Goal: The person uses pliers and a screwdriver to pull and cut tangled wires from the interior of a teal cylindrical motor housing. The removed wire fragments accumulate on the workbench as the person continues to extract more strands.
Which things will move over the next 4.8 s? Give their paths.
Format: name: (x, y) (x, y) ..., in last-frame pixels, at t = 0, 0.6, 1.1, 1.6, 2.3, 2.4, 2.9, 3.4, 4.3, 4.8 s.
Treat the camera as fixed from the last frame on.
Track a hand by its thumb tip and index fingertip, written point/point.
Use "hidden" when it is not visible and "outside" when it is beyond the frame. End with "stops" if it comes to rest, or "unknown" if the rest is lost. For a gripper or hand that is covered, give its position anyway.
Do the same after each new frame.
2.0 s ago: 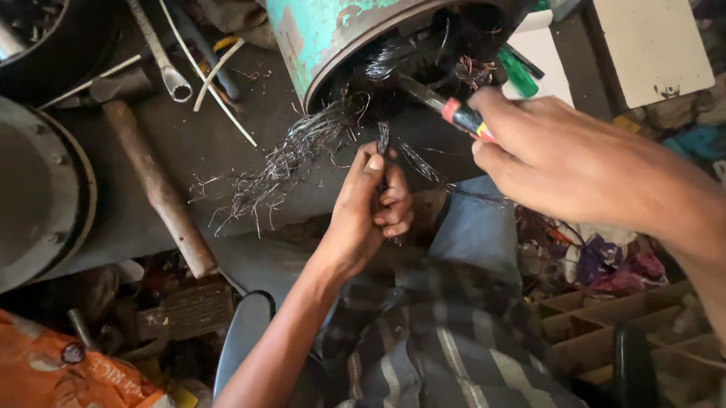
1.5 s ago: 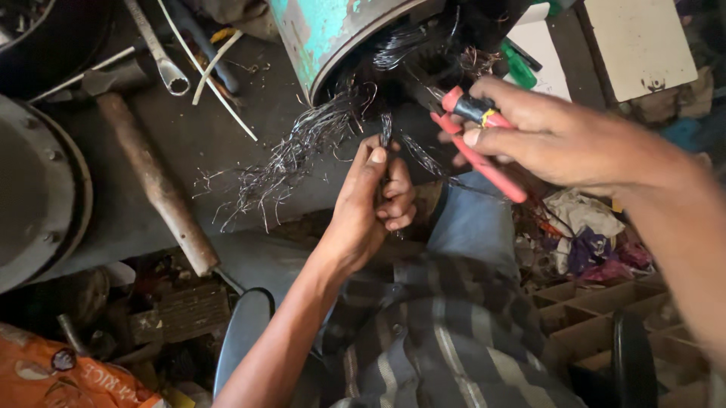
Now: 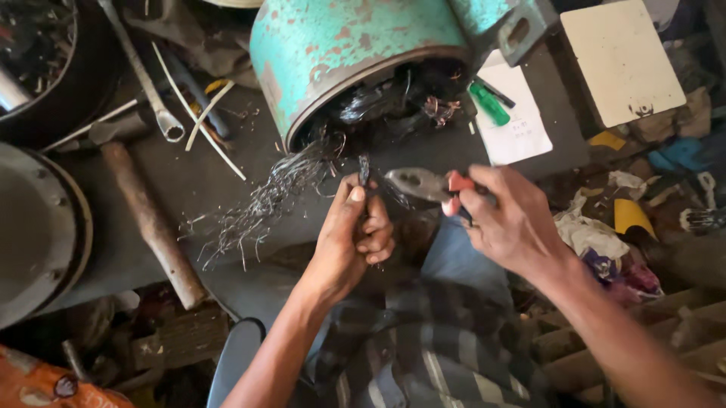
red-handled pliers: (456, 192) (440, 164) (432, 164) (424, 165) stops
thick bundle of dark wire: (364, 172) (364, 173) (369, 168) (374, 171) (373, 176) (370, 174) (348, 155) (352, 154) (362, 151) (354, 151)
thin bunch of dark wire strands: (396, 194) (396, 194) (404, 193) (413, 192) (418, 214) (418, 214) hidden hidden hidden (405, 175)
left hand: (358, 189)/(373, 189) (357, 188)/(373, 188) (362, 189)/(378, 185) (367, 190)/(383, 189) (383, 189)/(395, 196) (384, 191)/(395, 191) (370, 159)/(368, 163) (384, 134)/(385, 149) (358, 167)/(375, 175) (354, 166)/(365, 172)
right hand: (465, 208)/(457, 185) (449, 177)/(450, 150) (378, 142)/(385, 128) (445, 200)/(446, 199) (472, 181)/(471, 168) (460, 199)/(451, 185) (437, 213)/(426, 174) (408, 135)/(399, 107) (400, 171)/(389, 143) (426, 182)/(419, 202)

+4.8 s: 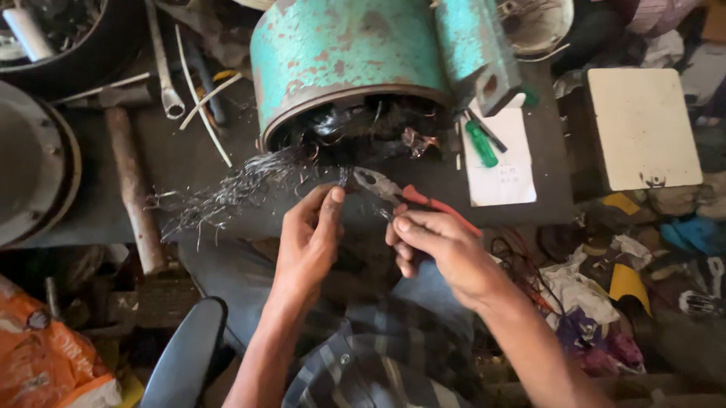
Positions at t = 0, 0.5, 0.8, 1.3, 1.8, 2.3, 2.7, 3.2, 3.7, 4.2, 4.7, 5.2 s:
red-handled pliers: (411, 201) (411, 201) (411, 201) (411, 201) (411, 201) (411, 201) (411, 201) (411, 201) (411, 201) (411, 201) (411, 201) (439, 226)
green-handled screwdriver: (478, 138) (474, 145) (537, 240) (420, 197) (382, 169) (407, 195) (418, 194) (404, 182) (400, 174) (515, 195) (464, 165) (464, 165)
left hand: (338, 194)/(352, 199) (340, 200)/(334, 177) (340, 209)/(331, 179) (340, 203)/(333, 177) (339, 205)/(331, 177) (347, 192)/(333, 180) (350, 189)/(337, 182) (356, 189)/(341, 186) (361, 188)/(349, 189) (359, 190)/(348, 191) (353, 193)/(345, 182) (347, 191)/(342, 185)
right hand: (407, 222)/(398, 239) (483, 153)/(490, 135) (519, 225)/(535, 223) (421, 200)/(419, 176) (423, 203)/(394, 174) (403, 202)/(398, 181) (411, 195)/(404, 177) (401, 187)/(413, 188) (402, 177)/(419, 186) (503, 197)/(516, 183) (486, 166)/(506, 151) (464, 264)/(480, 221)

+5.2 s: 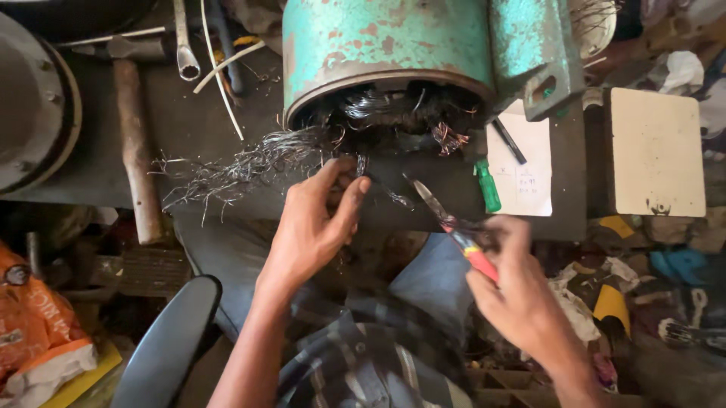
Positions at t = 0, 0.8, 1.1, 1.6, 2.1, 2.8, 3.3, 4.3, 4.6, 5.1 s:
red-handled pliers: (454, 229) (454, 190) (444, 184) (440, 185) (432, 183) (433, 185) (427, 177) (425, 169) (424, 168) (418, 164)
left hand: (367, 182)/(361, 174) (359, 183)/(354, 168) (359, 182)/(357, 169) (363, 184)/(362, 163) (365, 184)/(363, 161) (360, 181)/(362, 162) (358, 183)/(361, 159) (352, 184)/(356, 162) stops
right hand: (474, 270)/(495, 228) (485, 237)/(454, 180) (487, 209)/(455, 181) (485, 226)/(443, 178) (473, 222)/(433, 177) (470, 225)/(436, 178) (465, 209)/(429, 174) (450, 216)/(439, 186) (471, 195)/(438, 179) (439, 203)/(445, 182)

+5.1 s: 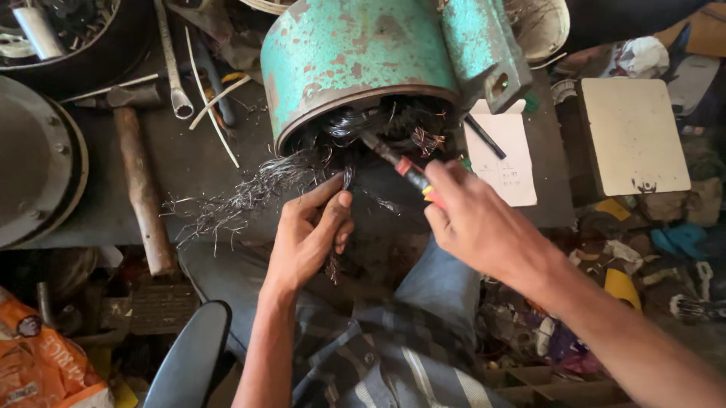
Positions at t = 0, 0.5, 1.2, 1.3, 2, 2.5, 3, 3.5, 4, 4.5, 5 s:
red-handled pliers: (408, 170) (410, 171) (405, 163) (400, 169) (409, 169) (408, 174) (422, 177) (404, 158) (385, 160) (385, 161) (385, 149)
left hand: (348, 194)/(351, 174) (348, 195)/(351, 173) (350, 195)/(353, 171) (351, 197)/(353, 172) (351, 196)/(354, 171) (351, 198)/(354, 173) (349, 199)/(350, 173) (342, 203)/(347, 175) stops
right hand: (433, 202)/(436, 182) (455, 188)/(413, 168) (429, 192)/(405, 166) (424, 202)/(427, 183) (454, 191)/(412, 170) (431, 216)/(430, 189) (448, 219)/(465, 203) (438, 198)/(462, 186) (408, 206)/(427, 159) (399, 192)/(405, 173) (410, 184)/(417, 173)

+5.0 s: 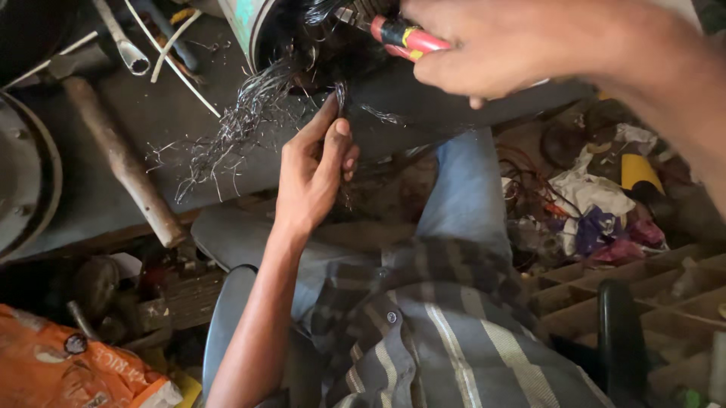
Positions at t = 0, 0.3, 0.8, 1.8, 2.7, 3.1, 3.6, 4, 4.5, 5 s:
red-handled pliers: (389, 34) (415, 71) (444, 85) (402, 69) (456, 102) (450, 99) (451, 90) stops
right hand: (427, 70)/(430, 60) (457, 106)/(451, 78) (474, 123)/(480, 96) (452, 92)/(391, 70) (483, 133)/(483, 111) (476, 135)/(471, 96) (432, 110)/(446, 56) (338, 62)/(372, 6) (359, 57)/(411, 13) (418, 96)/(469, 64)

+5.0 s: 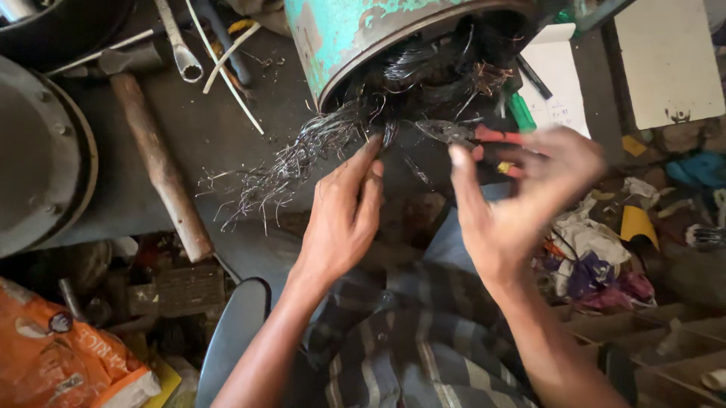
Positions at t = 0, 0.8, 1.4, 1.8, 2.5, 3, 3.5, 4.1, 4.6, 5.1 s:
thick bundle of dark wire: (388, 138) (384, 140) (391, 136) (392, 140) (392, 142) (386, 142) (381, 146) (375, 151) (364, 154) (387, 134)
thin bunch of dark wire strands: (416, 171) (413, 173) (421, 175) (421, 175) (415, 174) (424, 173) hidden hidden (413, 204) hidden
left hand: (376, 170)/(374, 136) (375, 169)/(372, 138) (378, 171)/(378, 142) (379, 170)/(379, 142) (380, 170)/(379, 143) (377, 175)/(377, 146) (371, 182)/(367, 156) (365, 181)/(364, 155) (356, 181)/(354, 153) (371, 169)/(372, 138)
right hand: (457, 154)/(518, 138) (426, 173)/(430, 172) (455, 161)/(464, 167) (460, 204)/(479, 180) (428, 177)/(412, 187) (432, 196)/(446, 160) (409, 206)/(402, 202) (415, 225)/(411, 216) (428, 219)/(435, 218) (460, 229)/(456, 255)

